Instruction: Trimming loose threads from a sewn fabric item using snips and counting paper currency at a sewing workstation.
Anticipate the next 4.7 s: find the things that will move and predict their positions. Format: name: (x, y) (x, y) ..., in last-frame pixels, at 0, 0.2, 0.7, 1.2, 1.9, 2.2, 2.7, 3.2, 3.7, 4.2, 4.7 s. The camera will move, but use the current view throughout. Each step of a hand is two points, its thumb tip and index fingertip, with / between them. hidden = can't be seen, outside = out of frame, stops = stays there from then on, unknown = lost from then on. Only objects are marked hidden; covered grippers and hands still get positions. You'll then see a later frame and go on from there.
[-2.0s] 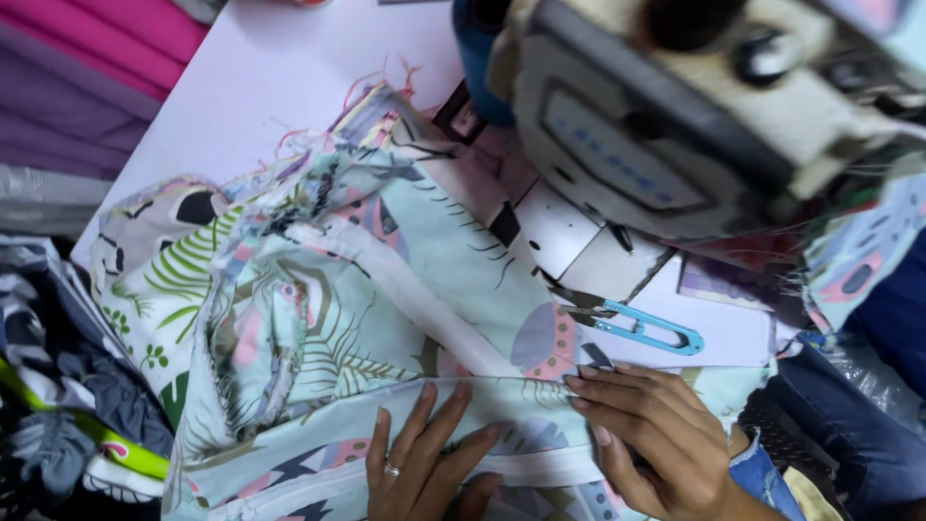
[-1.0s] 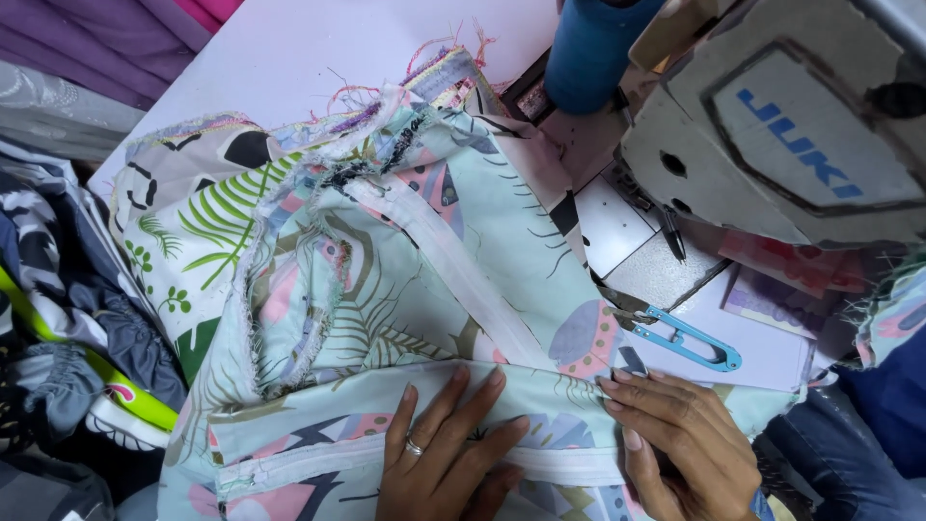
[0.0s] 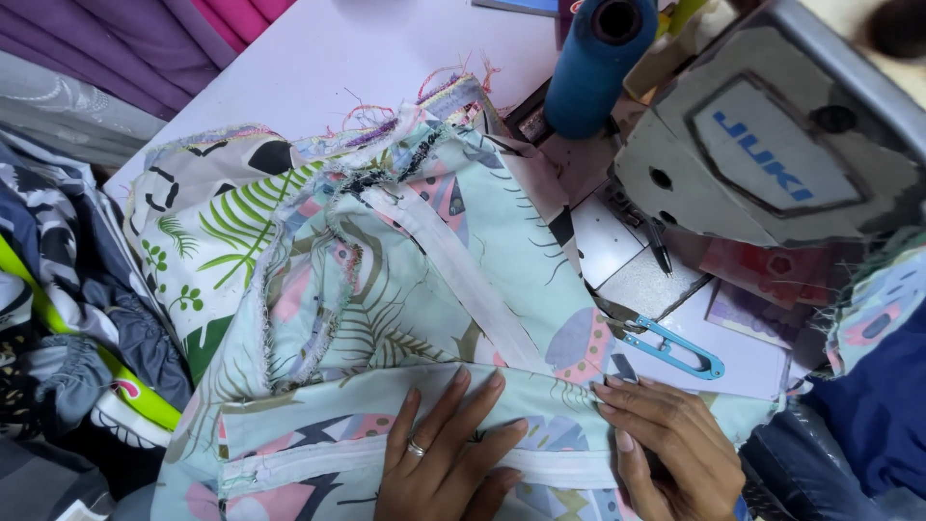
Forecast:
blue thread snips: (661, 342) (661, 342) (661, 342) (661, 342) (654, 337) (767, 378) (763, 444) (840, 431) (805, 462) (756, 423) (694, 444)
mint feather-print fabric cover with white zipper: (521, 475) (529, 479) (526, 466) (505, 520) outside (482, 501) (476, 491) (474, 503) outside outside (499, 481)
left hand: (517, 475)/(521, 428) (515, 473)/(524, 430) (517, 467)/(526, 428) (465, 505)/(469, 458) (585, 501)/(583, 469) (623, 464)/(640, 467) (644, 450)/(627, 443) (651, 422)/(637, 425) (602, 434)/(590, 427) (244, 460)/(210, 427) (333, 421)/(336, 416)
right hand: (625, 428)/(599, 412) (628, 433)/(604, 415) (624, 418)/(600, 408) (666, 444)/(647, 420) (682, 352)/(666, 302) (788, 386)/(770, 358) (780, 440)/(753, 413) (862, 437)/(830, 408) (771, 469)/(777, 439) (714, 419)/(727, 369) (790, 400)/(802, 383)

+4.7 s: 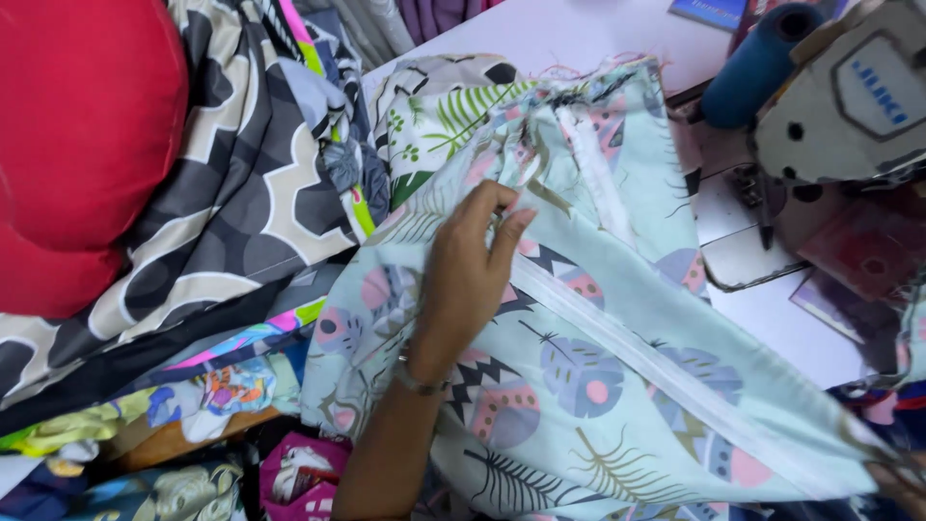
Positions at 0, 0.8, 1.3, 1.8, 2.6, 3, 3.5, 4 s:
blue thread snips: (746, 392) (643, 374) (654, 373) (664, 382) (671, 376) (685, 361) (681, 264) (610, 224)
mint feather-print fabric cover with white zipper: (564, 376) (561, 359) (564, 352) (561, 357) (558, 352) (560, 350) (523, 345) (498, 343)
left hand: (527, 210)/(516, 222) (507, 228)/(535, 240) (531, 231)/(546, 215) (532, 240)/(539, 221) (525, 233)/(536, 219) (515, 223)/(543, 209) (501, 221)/(497, 183) (513, 231)/(492, 189)
right hand: (845, 434)/(864, 423) (611, 365)/(610, 364) (620, 359)/(627, 368) (639, 361)/(633, 377) (647, 355)/(638, 372) (714, 343)/(647, 361) (656, 268)/(669, 271) (579, 234)/(637, 239)

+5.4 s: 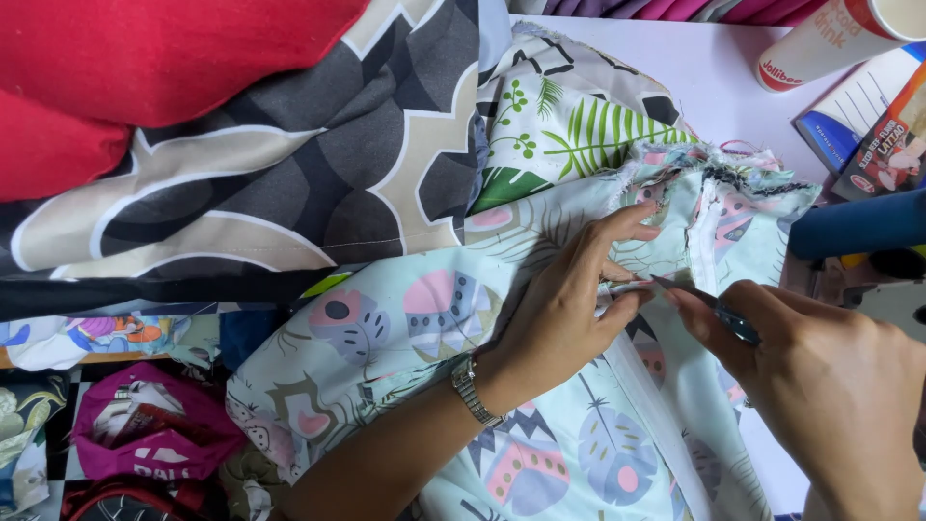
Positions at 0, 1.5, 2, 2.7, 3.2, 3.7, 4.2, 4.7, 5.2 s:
blue thread snips: (712, 308) hidden (707, 352) (721, 401) (708, 423) (694, 424) (701, 426) (691, 423) (692, 423)
mint feather-print fabric cover with white zipper: (572, 427) (613, 284) (629, 418) (591, 415) (601, 412) (605, 426) (611, 420) (604, 422) (604, 418)
left hand: (629, 293)/(650, 214) (625, 310)/(636, 292) (646, 296)/(662, 245) (632, 357)/(652, 255) (654, 372)/(668, 265) (656, 381)/(675, 278) (665, 383)/(666, 293) (657, 380)/(649, 294) (655, 381)/(645, 297)

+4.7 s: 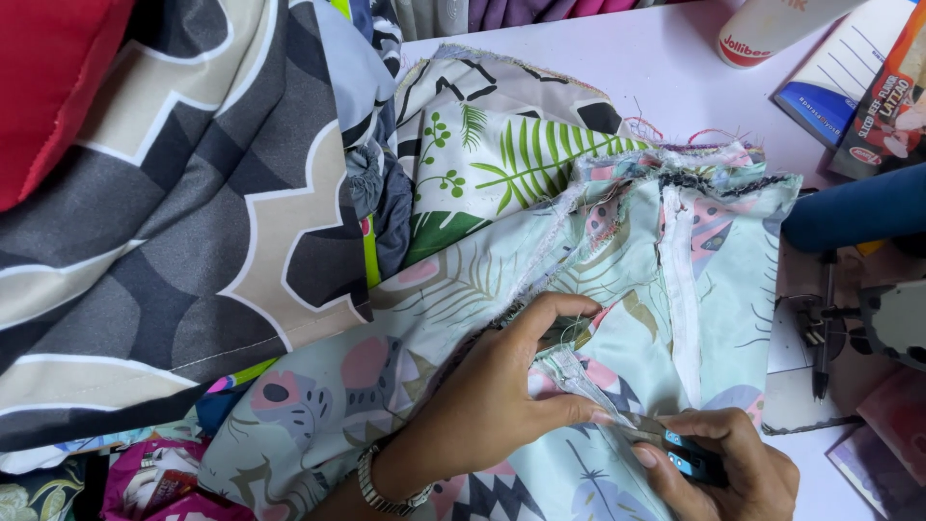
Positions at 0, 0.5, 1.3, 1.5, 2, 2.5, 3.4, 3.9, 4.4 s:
blue thread snips: (673, 449) (674, 448) (693, 445) (734, 453) (663, 489) (646, 474) (650, 474) (629, 465) (622, 463)
mint feather-print fabric cover with white zipper: (550, 472) (551, 467) (549, 464) (554, 471) (557, 471) (548, 480) (529, 481) (521, 493) (516, 480)
left hand: (606, 417)/(590, 316) (604, 418)/(586, 320) (608, 416)/(590, 321) (600, 388)/(590, 295) (563, 392)/(610, 378) (561, 397)/(610, 367) (555, 402)/(563, 405) (557, 425)/(553, 420) (551, 421)/(544, 420)
right hand: (638, 450)/(672, 440) (639, 443)/(664, 438) (665, 432)/(680, 433) (710, 432)/(719, 439) (637, 496)/(655, 461) (614, 461)/(637, 461) (629, 471)/(648, 437) (610, 470)/(636, 434) (608, 463)/(628, 435)

